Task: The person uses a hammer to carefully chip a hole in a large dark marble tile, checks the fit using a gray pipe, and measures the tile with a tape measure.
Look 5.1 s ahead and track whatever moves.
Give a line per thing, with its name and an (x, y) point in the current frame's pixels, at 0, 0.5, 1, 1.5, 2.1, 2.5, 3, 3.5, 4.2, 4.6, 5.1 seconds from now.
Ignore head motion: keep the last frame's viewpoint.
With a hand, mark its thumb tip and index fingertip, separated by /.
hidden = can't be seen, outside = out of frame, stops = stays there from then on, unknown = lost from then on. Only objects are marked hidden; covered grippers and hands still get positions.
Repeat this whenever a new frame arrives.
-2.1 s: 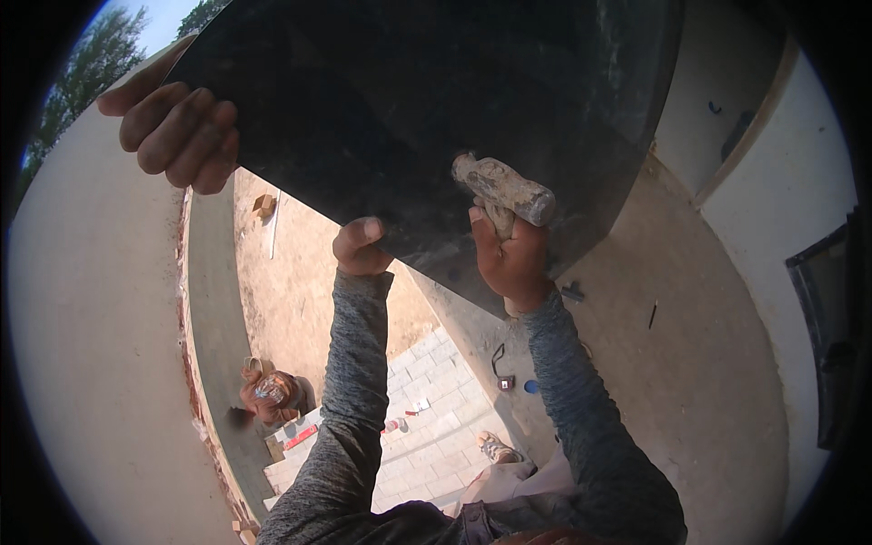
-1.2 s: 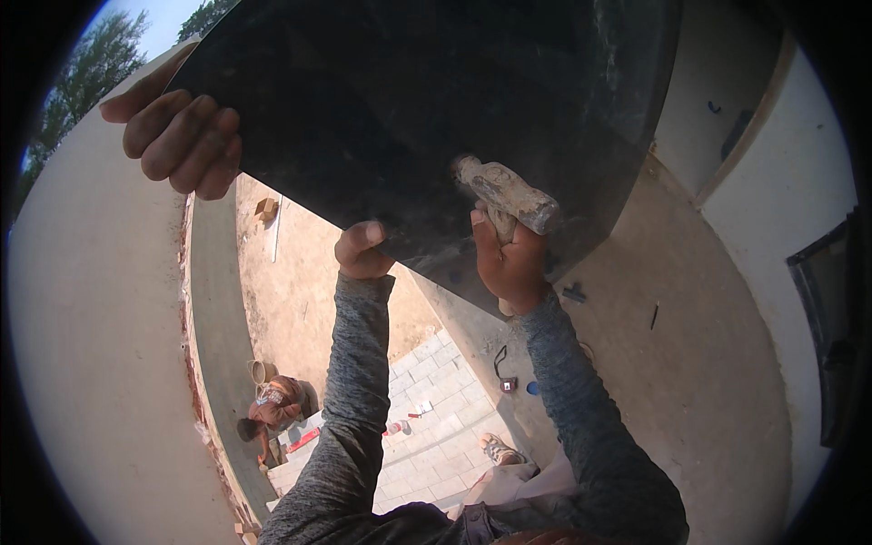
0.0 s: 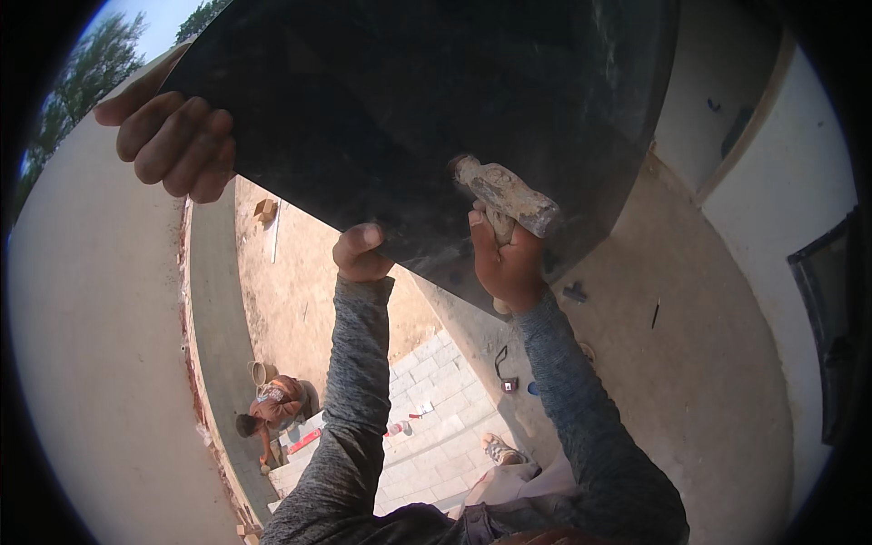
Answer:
large dark marble tile: (440, 139) (441, 142) (478, 136) (483, 126) (515, 188) (519, 187) (522, 186) (526, 181) stops
ball-peen hammer with wooden handle: (501, 221) (498, 217) (595, 279) (614, 228) (594, 165) (530, 170) (512, 156) (503, 144) (514, 152) (504, 154) (517, 157)
left hand: (363, 235)/(377, 174) (364, 235)/(380, 176) (384, 224)/(404, 181) (372, 242)/(376, 191) (346, 212)/(366, 184) (348, 206)/(366, 174) (351, 203)/(371, 174) (350, 199)/(371, 171) (354, 198)/(372, 171) (357, 203)/(375, 171) (352, 196)/(367, 168)
right hand: (474, 217)/(478, 196) (471, 219)/(474, 198) (575, 274)/(577, 264) (597, 234)/(589, 208) (579, 179)/(568, 145) (512, 187)/(507, 153) (492, 173)/(502, 153) (490, 162)/(495, 137) (495, 170)/(499, 144) (494, 170)/(495, 144) (498, 176)/(489, 142)

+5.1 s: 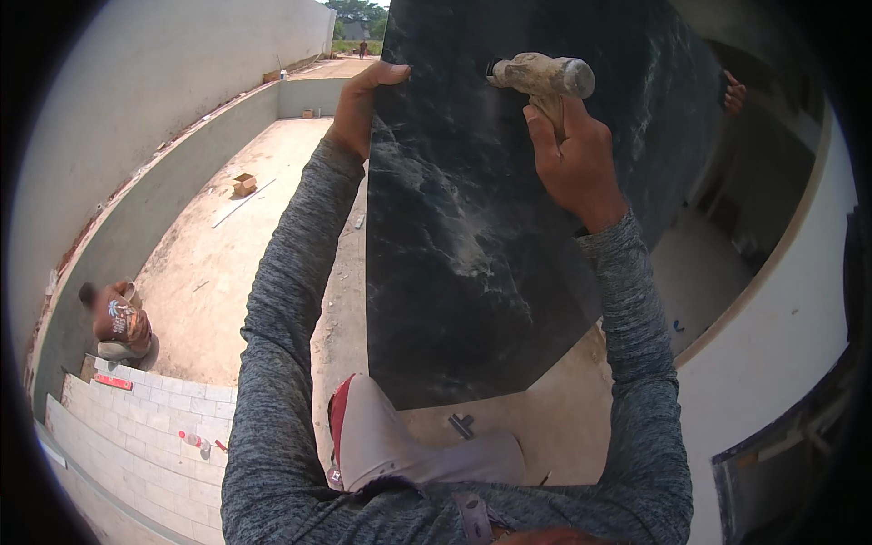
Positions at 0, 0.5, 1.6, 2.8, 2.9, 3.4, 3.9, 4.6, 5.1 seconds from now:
ball-peen hammer with wooden handle: (550, 110) (542, 102) (561, 99) (572, 105) (578, 102) (554, 103) (544, 102) (545, 101) (552, 103)
left hand: (396, 63)/(420, 65) (397, 65)/(422, 65) (396, 65)/(428, 64) (380, 62)/(420, 62) (367, 47)/(416, 48) (376, 49)/(409, 47) (382, 49)/(413, 48) stops
right hand: (526, 113)/(535, 87) (526, 109)/(534, 87) (536, 98)/(546, 84) (544, 99)/(551, 82) (555, 90)/(557, 78) (531, 100)/(542, 81) (527, 99)/(534, 84) (524, 99)/(533, 86) (528, 101)/(541, 84)

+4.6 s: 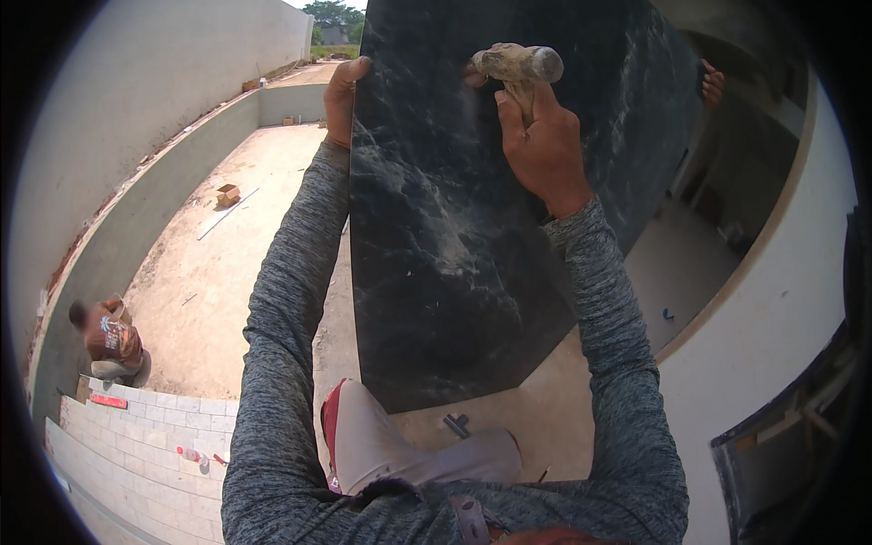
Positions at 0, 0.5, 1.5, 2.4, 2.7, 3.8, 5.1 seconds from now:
ball-peen hammer with wooden handle: (525, 101) (532, 102) (579, 265) (543, 468) (537, 486) stops
short gray pipe: (456, 426) (456, 426) (456, 426) (456, 426) (451, 423) (554, 102) (493, 78)
left hand: (362, 55)/(398, 51) (361, 60)/(394, 54) (350, 65)/(384, 62) unknown
right hand: (504, 100)/(512, 86) (507, 101)/(520, 84) (569, 251)/(565, 246) (534, 438)/(540, 439) (450, 431)/(455, 421) (550, 120)/(565, 83) (498, 94)/(513, 63)

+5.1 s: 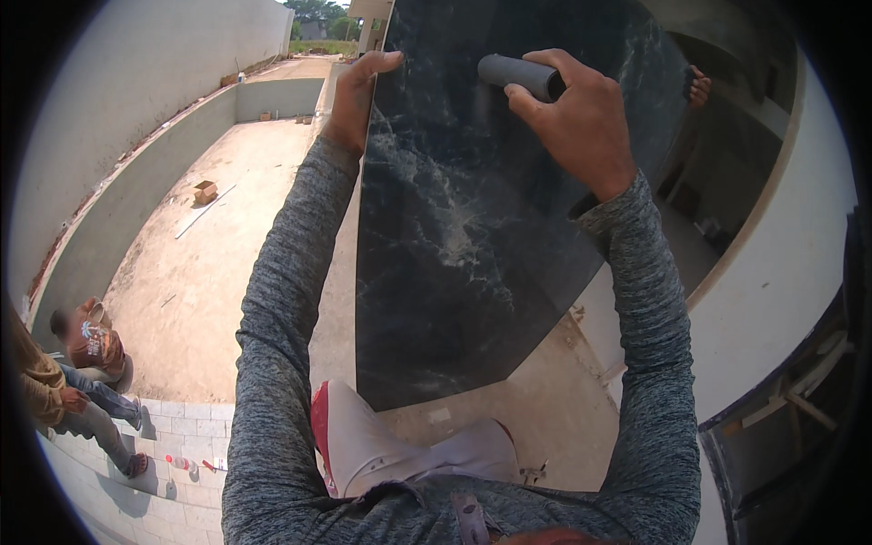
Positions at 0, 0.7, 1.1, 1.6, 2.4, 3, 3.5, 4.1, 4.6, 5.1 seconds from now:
large dark marble tile: (511, 174) (510, 175) (512, 176) (513, 177) (516, 189) (510, 187) (507, 183) (489, 186) (495, 181) (500, 173)
ball-peen hammer with wooden handle: (533, 474) (533, 474) (533, 474) (533, 474) (533, 474) (533, 474) (533, 474) (533, 474) (532, 480) (600, 374)
short gray pipe: (520, 76) (524, 78) (521, 79) (527, 80) (540, 82) (587, 101) (530, 421) (518, 448) stops
left hand: (392, 54)/(425, 61) (391, 52)/(422, 61) (389, 52)/(422, 60) (385, 51)/(422, 58) (377, 54)/(416, 49) (374, 55)/(411, 54) (349, 41)/(392, 42) (324, 28)/(370, 31) (313, 33)/(382, 25) (351, 56)/(390, 48)
right hand: (518, 91)/(532, 63) (520, 90)/(536, 58) (512, 91)/(527, 62) (514, 90)/(528, 60) (508, 93)/(518, 64) (542, 112)/(558, 88) (521, 418)/(526, 420) (514, 466)/(524, 466) (522, 474)/(535, 476) (599, 366)/(600, 354)

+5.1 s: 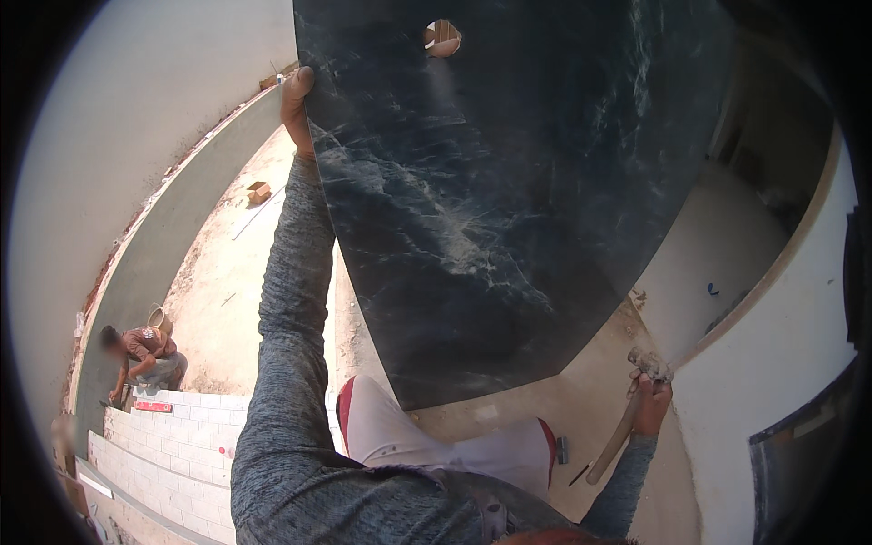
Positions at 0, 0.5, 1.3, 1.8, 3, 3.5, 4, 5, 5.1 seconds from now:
large dark marble tile: (504, 163) (496, 169) (488, 165) (484, 163) (484, 160) (488, 160) (486, 161) (484, 166) (480, 164)
ball-peen hammer with wooden handle: (638, 398) (555, 90) (518, 75) (513, 76) (593, 127) (579, 160) (511, 95) (508, 98) (496, 94)
left hand: (297, 68)/(341, 45) (319, 65)/(362, 52) (332, 63)/(371, 53) stops
right hand: (645, 378)/(648, 364) (517, 85)/(525, 32) (485, 73)/(483, 20) (479, 71)/(470, 19) (584, 78)/(585, 79) (585, 118)/(545, 104) (506, 61)/(490, 71) (495, 64)/(481, 74) (486, 62)/(478, 73)

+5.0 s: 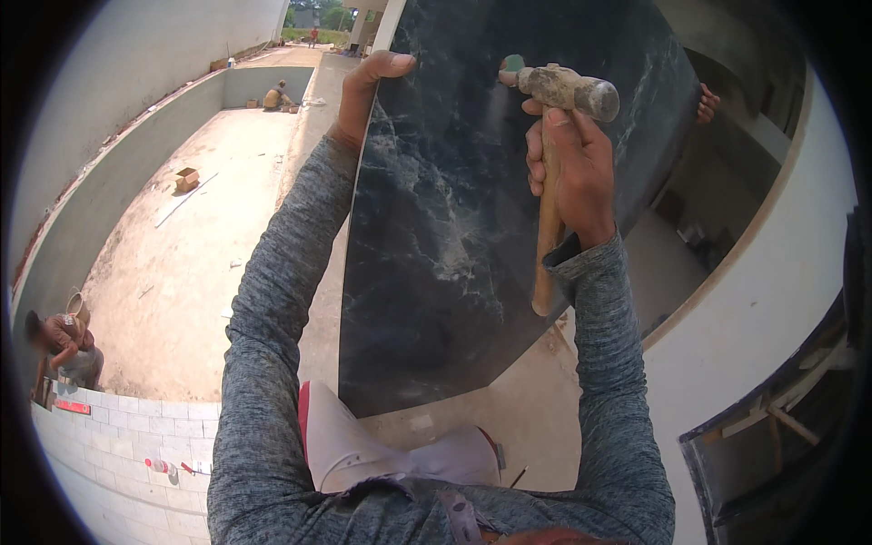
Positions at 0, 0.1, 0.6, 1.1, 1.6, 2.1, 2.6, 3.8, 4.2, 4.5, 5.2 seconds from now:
ball-peen hammer with wooden handle: (556, 136) (545, 130) (553, 136) (569, 131) (549, 131) (566, 133) (548, 129) (537, 127) (545, 130) (545, 133) (534, 128)
right hand: (551, 106)/(523, 107) (544, 103)/(518, 105) (548, 103)/(520, 104) (574, 96)/(543, 95) (550, 103)/(524, 106) (563, 100)/(532, 100) (553, 98)/(524, 99) (536, 99)/(506, 101) (539, 99)/(510, 100) (542, 102)/(510, 103) (535, 99)/(506, 103)

